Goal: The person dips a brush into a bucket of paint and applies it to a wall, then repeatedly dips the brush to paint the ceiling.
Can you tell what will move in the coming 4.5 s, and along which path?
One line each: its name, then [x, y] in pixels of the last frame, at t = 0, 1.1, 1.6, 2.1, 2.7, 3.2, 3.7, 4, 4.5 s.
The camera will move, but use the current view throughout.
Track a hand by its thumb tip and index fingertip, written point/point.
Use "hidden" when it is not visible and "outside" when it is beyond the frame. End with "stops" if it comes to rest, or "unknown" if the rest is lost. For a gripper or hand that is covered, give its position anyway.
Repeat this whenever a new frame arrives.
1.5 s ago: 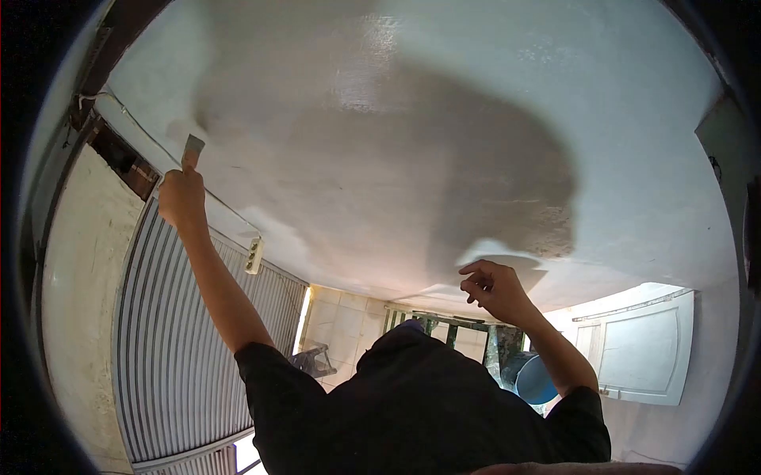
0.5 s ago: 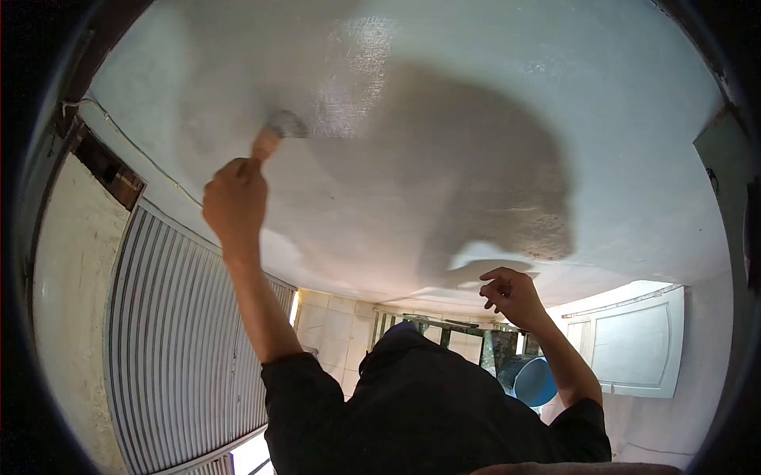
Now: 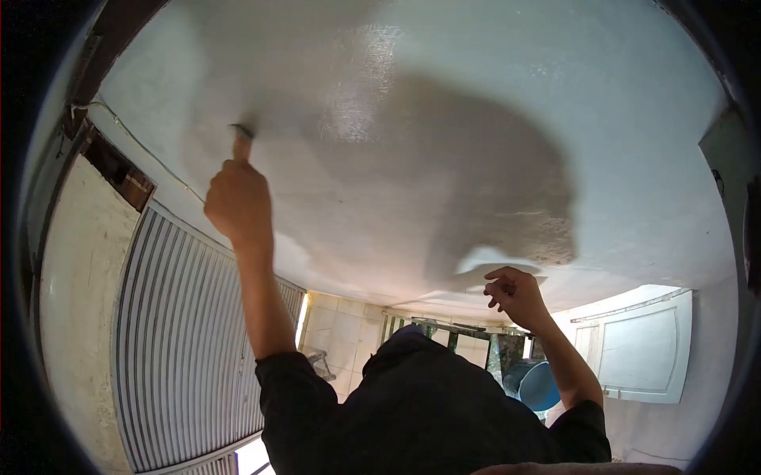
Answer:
wooden paintbrush with red-tipped handle: [241, 156] [196, 149] [332, 160] [237, 143] [272, 122] [344, 169] [209, 180] [322, 180] [483, 284]
left hand: [238, 159]/[238, 180] [195, 155]/[194, 156] [325, 175]/[322, 191] [227, 151]/[231, 155] [269, 134]/[272, 155] [338, 177]/[335, 185] [209, 184]/[208, 201] [327, 190]/[321, 202] [482, 285]/[476, 301]
right hand: [489, 288]/[487, 280] [494, 283]/[491, 276] [461, 277]/[457, 270] [472, 281]/[470, 273] [474, 278]/[471, 270] [470, 290]/[468, 281] [480, 294]/[478, 286] [480, 290]/[477, 283] [527, 313]/[532, 314]

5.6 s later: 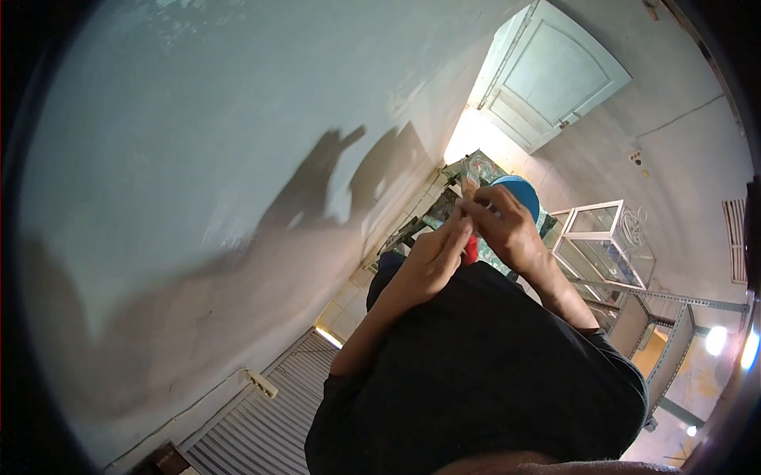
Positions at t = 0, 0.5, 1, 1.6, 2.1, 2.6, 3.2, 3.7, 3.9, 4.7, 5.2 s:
wooden paintbrush with red-tipped handle: [470, 202] [536, 201] [504, 201] [507, 207] [512, 205] [523, 210] [524, 211] [541, 212] [555, 207] [308, 302] [265, 337]
left hand: [464, 227]/[472, 225] [430, 228]/[422, 214] [439, 225]/[427, 214] [441, 227]/[428, 205] [442, 226]/[430, 205] [440, 227]/[429, 206] [441, 226]/[426, 208] [434, 228]/[428, 211] [423, 225]/[424, 211] [326, 301]/[303, 315] [276, 327]/[265, 336]
right hand: [478, 222]/[467, 202] [533, 198]/[536, 198] [498, 201]/[503, 200] [507, 204]/[510, 203] [506, 205]/[513, 208] [518, 206]/[525, 207] [518, 209]/[524, 210] [555, 208]/[549, 206] [571, 208]/[564, 204] [332, 313]/[313, 314] [296, 349]/[275, 349]

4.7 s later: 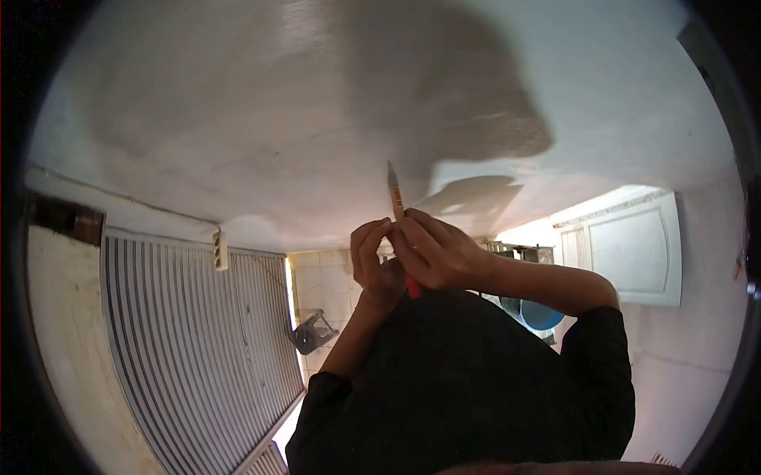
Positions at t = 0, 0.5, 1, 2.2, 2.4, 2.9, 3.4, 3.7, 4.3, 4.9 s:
wooden paintbrush with red-tipped handle: [401, 220] [342, 209] [330, 165] [272, 180] [318, 147] [249, 179] [237, 181] [282, 183] [213, 203] [411, 141]
left hand: [406, 234]/[389, 224] [355, 212]/[342, 208] [338, 169]/[325, 168] [275, 184]/[261, 184] [323, 156]/[308, 155] [254, 185]/[240, 184] [240, 184]/[233, 183] [284, 190]/[271, 188] [221, 202]/[216, 206] [420, 142]/[409, 139]
right hand: [408, 245]/[399, 230] [356, 242]/[345, 224] [372, 257]/[370, 241] [388, 249]/[390, 235] [388, 252]/[388, 238] [405, 243]/[408, 229] [413, 241]/[414, 228] [410, 241]/[411, 229] [424, 235]/[425, 222] [420, 241]/[423, 228]

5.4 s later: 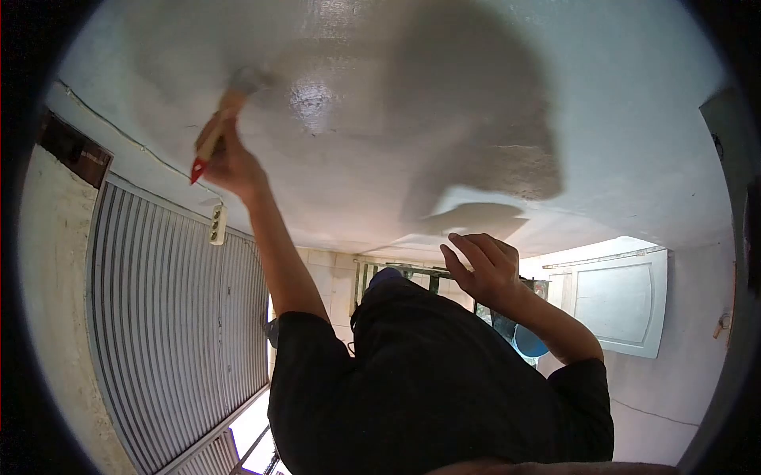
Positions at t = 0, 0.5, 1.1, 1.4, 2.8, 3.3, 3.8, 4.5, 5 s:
wooden paintbrush with red-tipped handle: [225, 116] [336, 94] [236, 102] [173, 146] [243, 123] [156, 136] [229, 128] [157, 160] [277, 144]
left hand: [228, 117]/[217, 118] [341, 92]/[333, 94] [244, 101]/[232, 101] [177, 141]/[172, 145] [247, 129]/[237, 122] [158, 134]/[153, 136] [233, 134]/[222, 128] [160, 157]/[156, 157] [277, 153]/[274, 146]
right hand: [448, 251]/[455, 238] [442, 251]/[447, 240] [449, 252]/[455, 242] [459, 255]/[464, 245] [463, 248]/[466, 239] [468, 245]/[471, 235] [461, 239]/[464, 230] [459, 237]/[461, 228] [447, 235]/[451, 226]

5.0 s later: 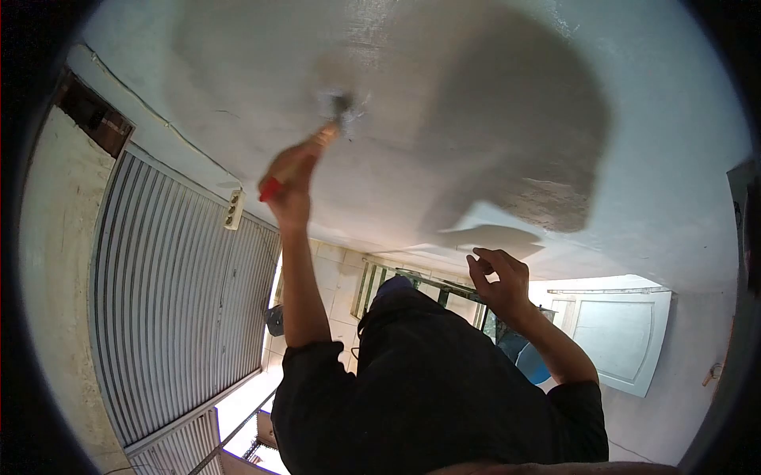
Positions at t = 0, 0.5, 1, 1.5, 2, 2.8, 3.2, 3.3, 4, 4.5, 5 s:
wooden paintbrush with red-tipped handle: [313, 146] [212, 126] [247, 130] [282, 135] [210, 138] [271, 140] [221, 144] [243, 140] [264, 145] [236, 146] [259, 161]
left hand: [312, 156]/[309, 148] [216, 127]/[210, 127] [252, 128]/[249, 124] [285, 139]/[280, 137] [211, 138]/[211, 138] [275, 142]/[269, 141] [224, 141]/[222, 142] [248, 139]/[244, 134] [268, 144]/[263, 143] [238, 140]/[236, 140] [263, 164]/[256, 160]
right hand: [471, 261]/[476, 253] [515, 262]/[522, 253] [547, 250]/[553, 243] [534, 255]/[540, 245] [540, 257]/[546, 249] [527, 261]/[531, 254] [534, 264]/[538, 259] [531, 264]/[536, 259] [521, 272]/[526, 266] [539, 272]/[543, 268] [519, 262]/[525, 255]

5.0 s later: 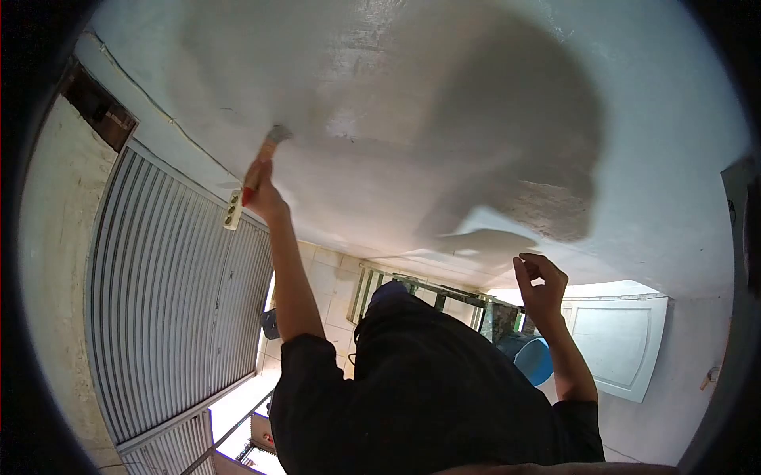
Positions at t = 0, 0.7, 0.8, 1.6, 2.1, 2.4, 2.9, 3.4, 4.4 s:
wooden paintbrush with red-tipped handle: [263, 160] [307, 164] [348, 176] [224, 151] [349, 182] [257, 153] [249, 150] [379, 167] [236, 134]
left hand: [266, 163]/[259, 159] [312, 167]/[306, 160] [344, 180]/[339, 172] [225, 149]/[222, 149] [351, 183]/[348, 178] [262, 151]/[255, 150] [253, 150]/[248, 148] [384, 171]/[377, 166] [239, 133]/[234, 135]

